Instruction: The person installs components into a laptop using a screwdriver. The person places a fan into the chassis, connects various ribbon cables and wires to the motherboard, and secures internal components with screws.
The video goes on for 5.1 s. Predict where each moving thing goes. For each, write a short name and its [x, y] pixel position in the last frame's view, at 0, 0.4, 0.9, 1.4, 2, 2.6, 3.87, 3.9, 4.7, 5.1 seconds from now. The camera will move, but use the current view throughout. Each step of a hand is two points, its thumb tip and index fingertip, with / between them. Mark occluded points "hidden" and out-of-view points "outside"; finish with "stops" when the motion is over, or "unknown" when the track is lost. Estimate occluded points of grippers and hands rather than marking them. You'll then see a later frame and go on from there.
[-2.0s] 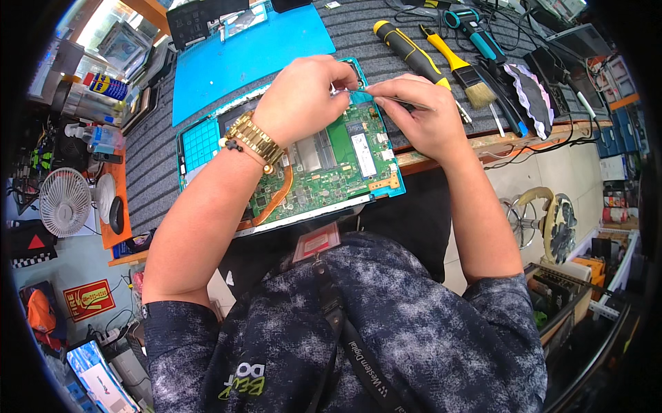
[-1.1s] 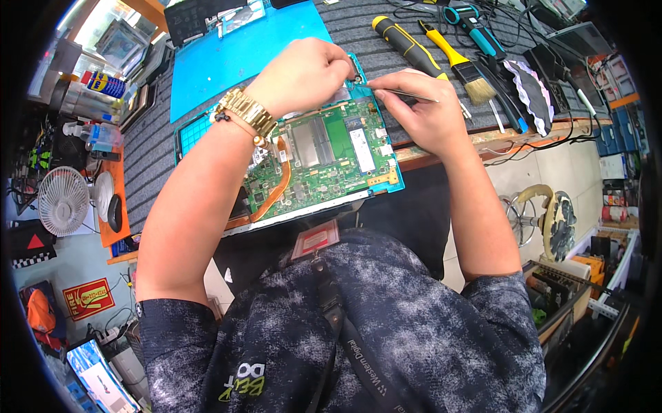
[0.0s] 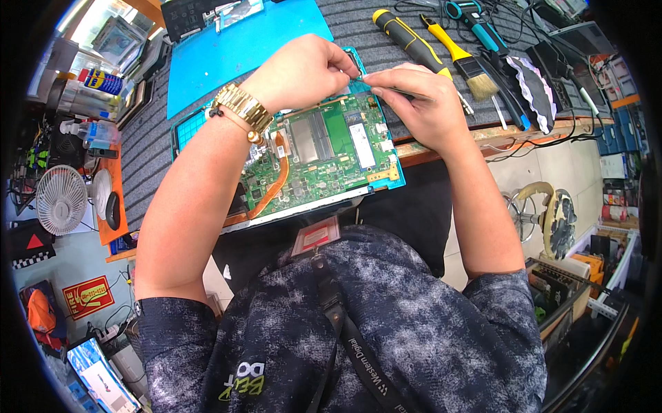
thin speaker wire with white connector: hidden hidden hidden hidden [350, 83] [349, 92] [351, 95] stops
left hand: [345, 80]/[350, 75] [344, 77]/[349, 74] [336, 72]/[349, 74] [333, 70]/[346, 72] [328, 71]/[338, 72] [338, 100]/[338, 92] [319, 109]/[340, 101] [317, 109]/[340, 101] [318, 104]/[338, 100] [319, 96]/[339, 93]
right hand: [379, 90]/[369, 78] [379, 89]/[370, 78] [379, 90]/[370, 77] [376, 93]/[372, 82] [377, 93]/[373, 82] [377, 91]/[373, 80] [384, 91]/[378, 82] [384, 92]/[378, 83] [382, 104]/[373, 97] [381, 98]/[372, 92]

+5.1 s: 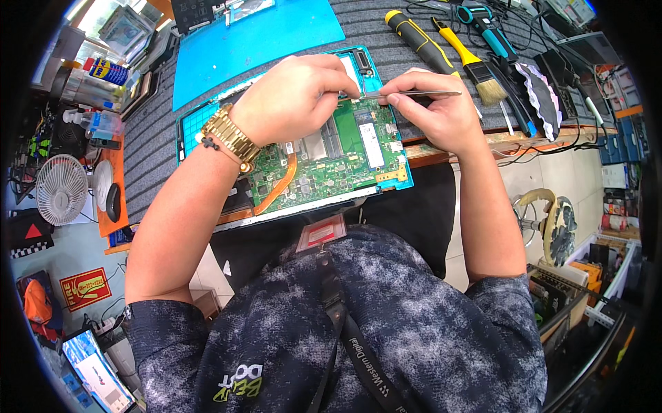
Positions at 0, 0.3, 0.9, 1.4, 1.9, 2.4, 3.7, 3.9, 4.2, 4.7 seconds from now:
metal tweezers: [412, 94] [412, 94] [410, 93] [417, 87] [413, 89] [414, 89] [397, 58] stops
small silver metal bracket: hidden hidden hidden hidden hidden hidden outside [354, 0] outside outside
left hand: [330, 93]/[350, 92] [327, 91]/[349, 89] [339, 96]/[349, 93] [341, 105]/[352, 98] [344, 103]/[352, 97] [341, 98]/[348, 92] [338, 111]/[352, 108] stops
right hand: [391, 99]/[383, 92] [392, 99]/[383, 91] [390, 99]/[383, 92] [394, 91]/[386, 83] [388, 88]/[380, 78] [389, 88]/[381, 79] [360, 1]/outside [363, 0]/outside [356, 2]/outside outside

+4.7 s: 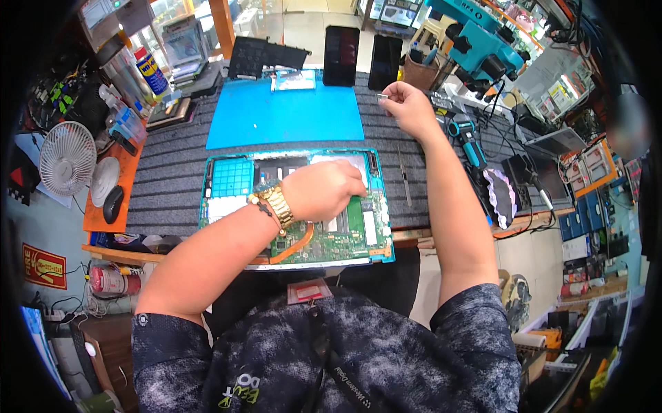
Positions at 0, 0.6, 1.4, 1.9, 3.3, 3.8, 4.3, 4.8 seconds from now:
small silver metal bracket: [383, 97] [379, 174] [375, 179] stops
right hand: [378, 101]/[381, 99] [380, 175]/[376, 165] [377, 178]/[374, 173] [378, 175]/[374, 172] [377, 172]/[377, 173] [377, 172]/[376, 172] [382, 177]/[380, 173] [382, 189]/[375, 175]

